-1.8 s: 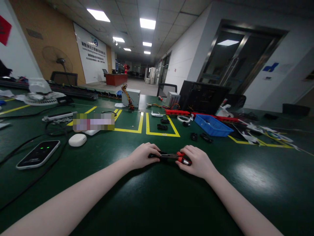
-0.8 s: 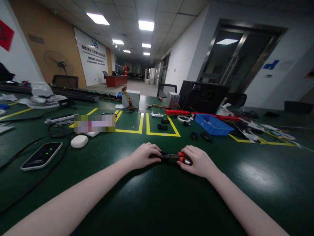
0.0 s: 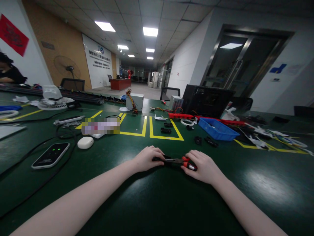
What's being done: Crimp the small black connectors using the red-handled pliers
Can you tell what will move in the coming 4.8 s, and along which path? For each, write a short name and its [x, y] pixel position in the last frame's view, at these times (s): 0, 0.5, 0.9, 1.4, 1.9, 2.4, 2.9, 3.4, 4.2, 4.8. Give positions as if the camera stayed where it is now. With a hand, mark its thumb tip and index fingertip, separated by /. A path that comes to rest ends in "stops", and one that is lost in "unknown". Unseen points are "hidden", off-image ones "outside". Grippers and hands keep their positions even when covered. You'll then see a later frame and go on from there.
right hand: [183, 166]/[185, 160] [184, 165]/[186, 161] [184, 165]/[187, 160] [182, 163]/[184, 154] [188, 160]/[183, 152] [190, 160]/[185, 154] [191, 161]/[183, 151] [190, 161]/[183, 154] [188, 163]/[184, 157] [188, 162]/[185, 156]

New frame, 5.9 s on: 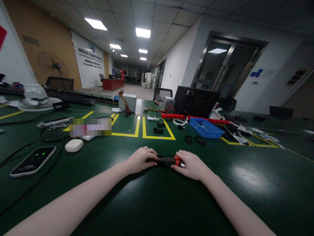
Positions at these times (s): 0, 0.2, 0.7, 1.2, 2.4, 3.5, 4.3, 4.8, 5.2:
right hand: [173, 166]/[177, 162] [173, 166]/[176, 159] [175, 158]/[176, 159] [178, 155]/[177, 159] [173, 163]/[176, 160] stops

